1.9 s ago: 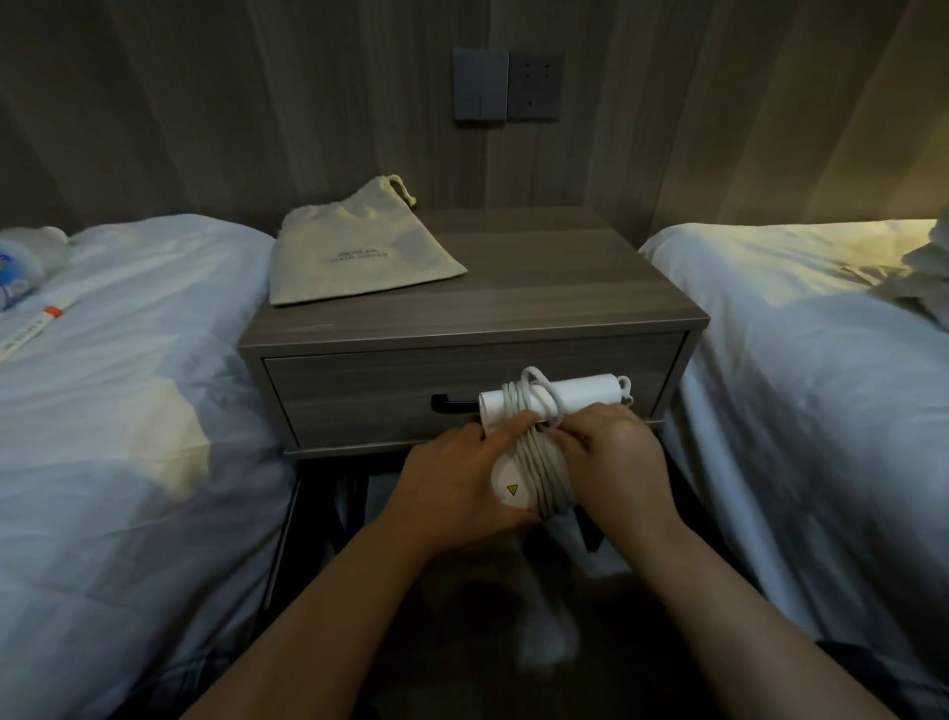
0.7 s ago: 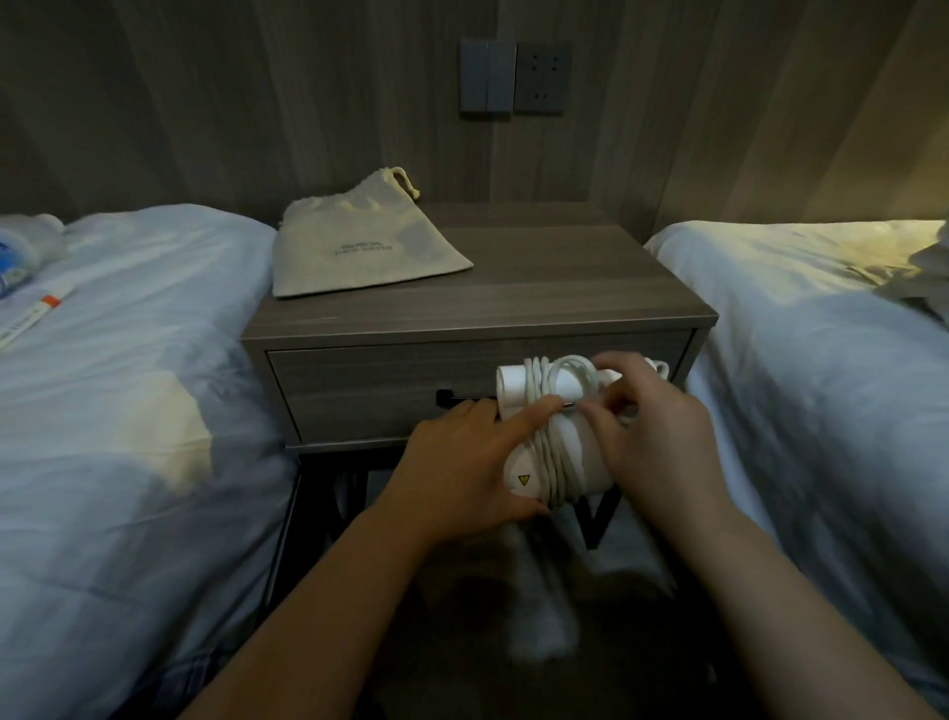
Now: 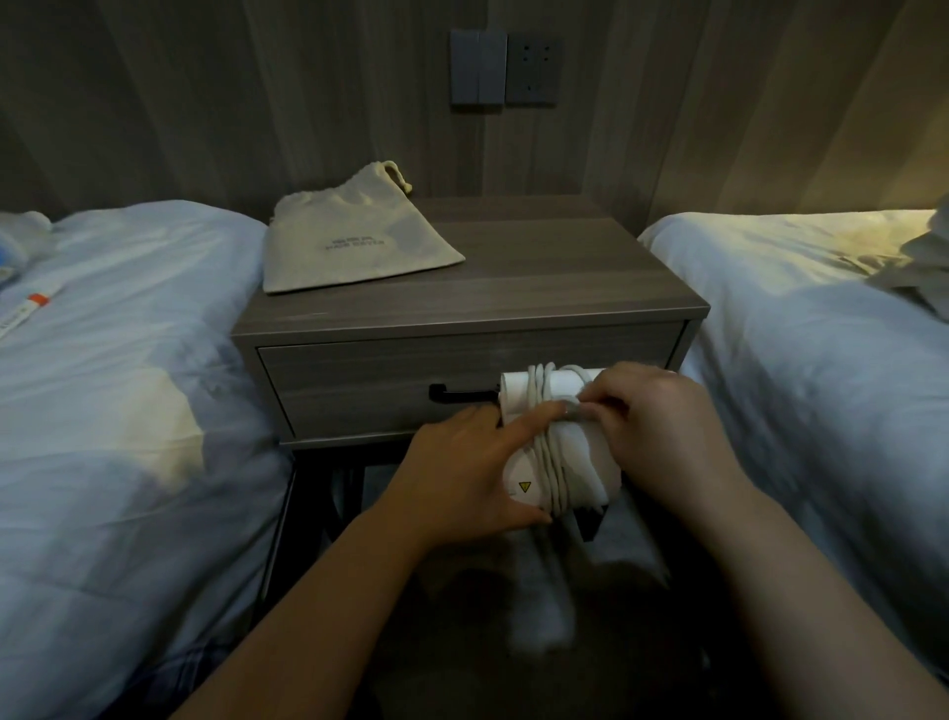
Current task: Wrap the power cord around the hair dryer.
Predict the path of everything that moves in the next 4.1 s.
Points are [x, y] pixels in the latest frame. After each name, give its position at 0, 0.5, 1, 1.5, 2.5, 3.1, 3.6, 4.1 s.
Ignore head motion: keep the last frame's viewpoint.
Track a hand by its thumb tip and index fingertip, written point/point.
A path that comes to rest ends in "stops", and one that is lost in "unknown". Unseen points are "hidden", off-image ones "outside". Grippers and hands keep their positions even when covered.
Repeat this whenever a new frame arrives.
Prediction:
white hair dryer with cord: [558, 438] [555, 415] [523, 382] [523, 379] [503, 368] [528, 413] [530, 424] [535, 418]
left hand: [553, 510]/[560, 390] [554, 490]/[538, 364] [523, 427]/[495, 343] [524, 420]/[488, 338] [523, 407]/[461, 322] [541, 474]/[513, 360] [542, 491]/[520, 366] [544, 478]/[516, 352]
right hand: [586, 403]/[585, 405] [610, 389]/[570, 385] [570, 416]/[551, 408] [562, 391]/[562, 421] [581, 402]/[569, 400] [581, 480]/[581, 467] [562, 485]/[557, 451] [558, 419]/[589, 395]

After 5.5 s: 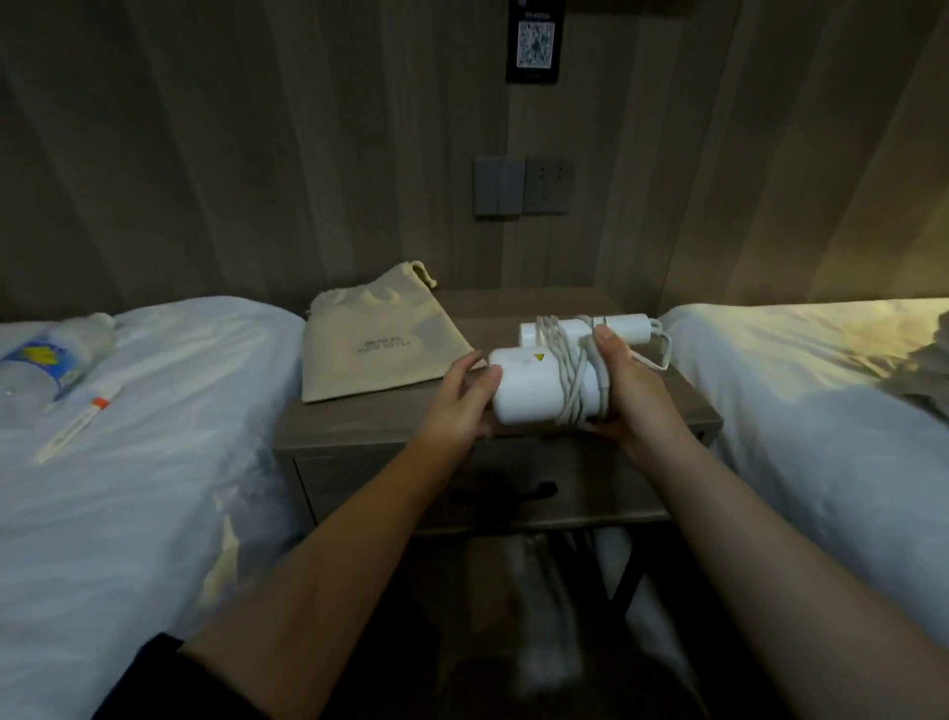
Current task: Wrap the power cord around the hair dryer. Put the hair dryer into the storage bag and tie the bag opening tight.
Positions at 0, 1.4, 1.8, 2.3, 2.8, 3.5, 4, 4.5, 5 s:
white hair dryer with cord: [566, 373] [618, 341] [620, 345] [627, 344] [589, 378] [578, 350] [581, 350] [570, 356] [565, 338]
beige drawstring bag: [380, 340] [465, 344] [431, 359] [455, 336] [434, 325] [430, 343] [461, 325] [487, 325] [464, 327]
left hand: [498, 368]/[487, 350] [410, 381]/[424, 387] [400, 341]/[391, 344] [493, 394]/[509, 385] [508, 325]/[495, 343] [512, 326]/[509, 342] [556, 322]/[550, 333] [517, 391]/[498, 398] [521, 354]/[507, 376]
right hand: [596, 326]/[576, 347] [660, 308]/[640, 320] [657, 315]/[636, 325] [669, 318]/[642, 325] [633, 329]/[611, 349] [614, 313]/[598, 333] [586, 327]/[571, 344] [576, 308]/[584, 348] [548, 299]/[565, 349]

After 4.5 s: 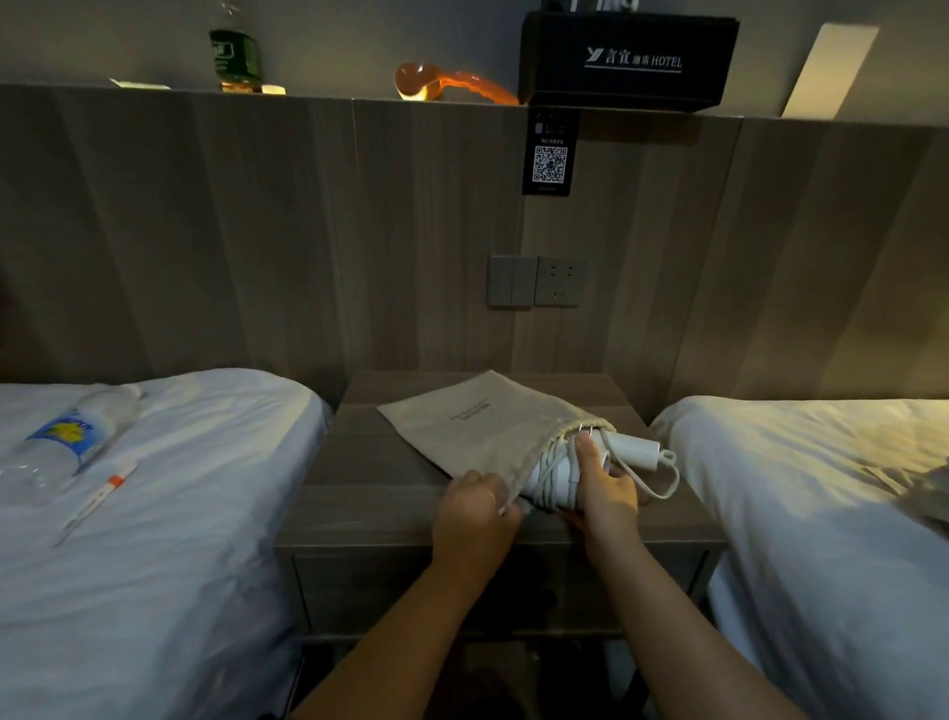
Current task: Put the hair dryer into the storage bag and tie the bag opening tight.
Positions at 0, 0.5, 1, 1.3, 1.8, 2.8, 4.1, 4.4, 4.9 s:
white hair dryer with cord: [571, 469] [567, 449] [566, 450] [567, 449] [544, 456] [507, 455] hidden hidden hidden
beige drawstring bag: [492, 426] [469, 430] [453, 426] [466, 424] [464, 425] [504, 422] [510, 381] [516, 362] [520, 380]
left hand: [518, 497]/[499, 505] [523, 463]/[508, 488] [513, 424]/[507, 455] [513, 443]/[502, 469] [494, 481]/[484, 498] [447, 457]/[445, 458] [436, 277]/[434, 308] [418, 230]/[436, 254] [397, 253]/[422, 255]
right hand: [577, 425]/[587, 452] [551, 411]/[569, 451] [530, 439]/[570, 460] [531, 431]/[559, 456] [568, 490]/[558, 492] [540, 512]/[558, 471] [598, 291]/[597, 305] [608, 229]/[615, 251] [703, 248]/[692, 251]

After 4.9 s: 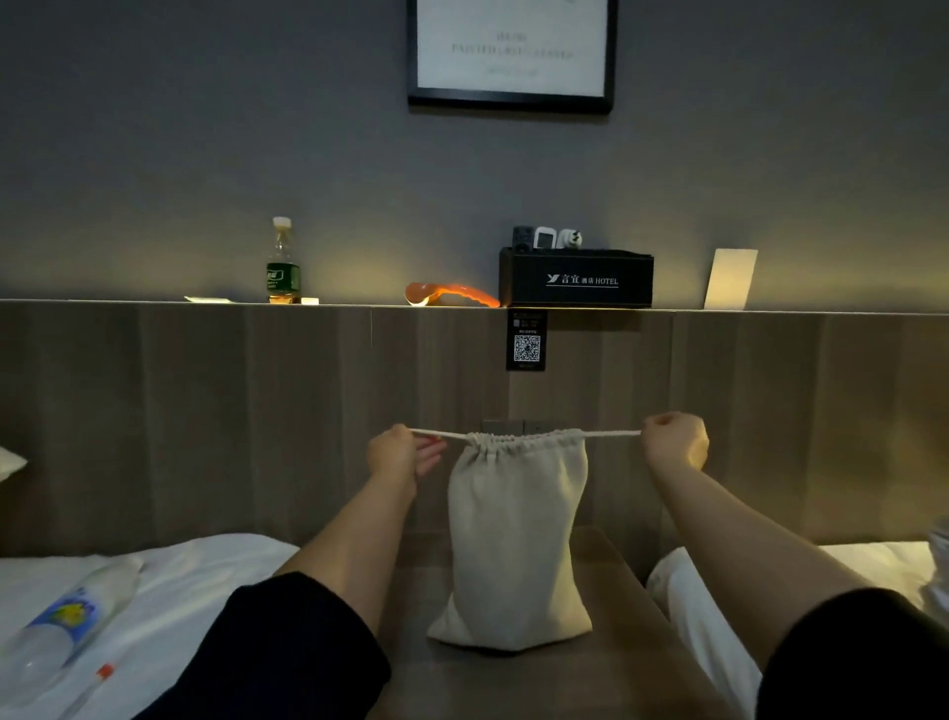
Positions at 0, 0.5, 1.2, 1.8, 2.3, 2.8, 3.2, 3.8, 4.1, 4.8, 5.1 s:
beige drawstring bag: [513, 545] [521, 561] [516, 575] [517, 567] [523, 558] [523, 592] [537, 612] [523, 622] [538, 622] outside outside
left hand: [406, 434]/[427, 436] [434, 439]/[440, 443] [491, 484]/[488, 469] [461, 467]/[461, 491] [433, 433]/[451, 445] [437, 476]/[446, 482] [509, 531]/[514, 525] [516, 548]/[519, 522] [537, 598]/[529, 554] [529, 695]/[539, 685] outside
right hand: [652, 425]/[645, 425] [550, 478]/[561, 479] [547, 463]/[563, 468] [584, 463]/[599, 491] [617, 444]/[607, 451] [529, 499]/[527, 509] [545, 510]/[544, 531] [557, 600]/[542, 557] [555, 585]/[550, 574] [578, 699]/outside outside

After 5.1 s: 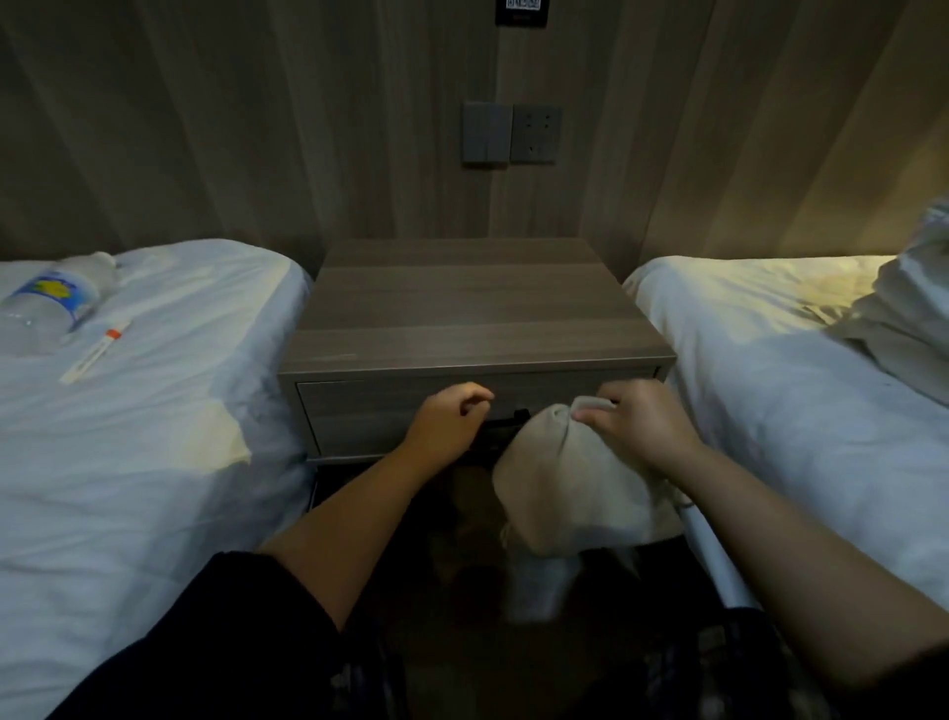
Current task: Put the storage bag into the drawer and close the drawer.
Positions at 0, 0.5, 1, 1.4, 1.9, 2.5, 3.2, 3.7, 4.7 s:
beige drawstring bag: [575, 487] [569, 483] [563, 476] [553, 409] [559, 357] [522, 425] [478, 439] [478, 443] [492, 405]
wooden drawer with black handle: [489, 414] [483, 415] [476, 435] [444, 446] [489, 495] [508, 540] [508, 540] [508, 540] [495, 466]
left hand: [484, 404]/[493, 400] [484, 394]/[472, 404] [461, 375]/[463, 384] [443, 352]/[459, 391] [434, 369]/[471, 419] [476, 403]/[471, 393] [442, 410]/[429, 414] [433, 413]/[412, 405] [487, 440]/[481, 420]
right hand: [573, 409]/[600, 423] [577, 408]/[595, 423] [565, 393]/[586, 409] [581, 315]/[598, 338] [621, 267]/[618, 285] [578, 383]/[573, 392] [541, 437]/[528, 423] [540, 403]/[528, 385] [537, 435]/[537, 432]

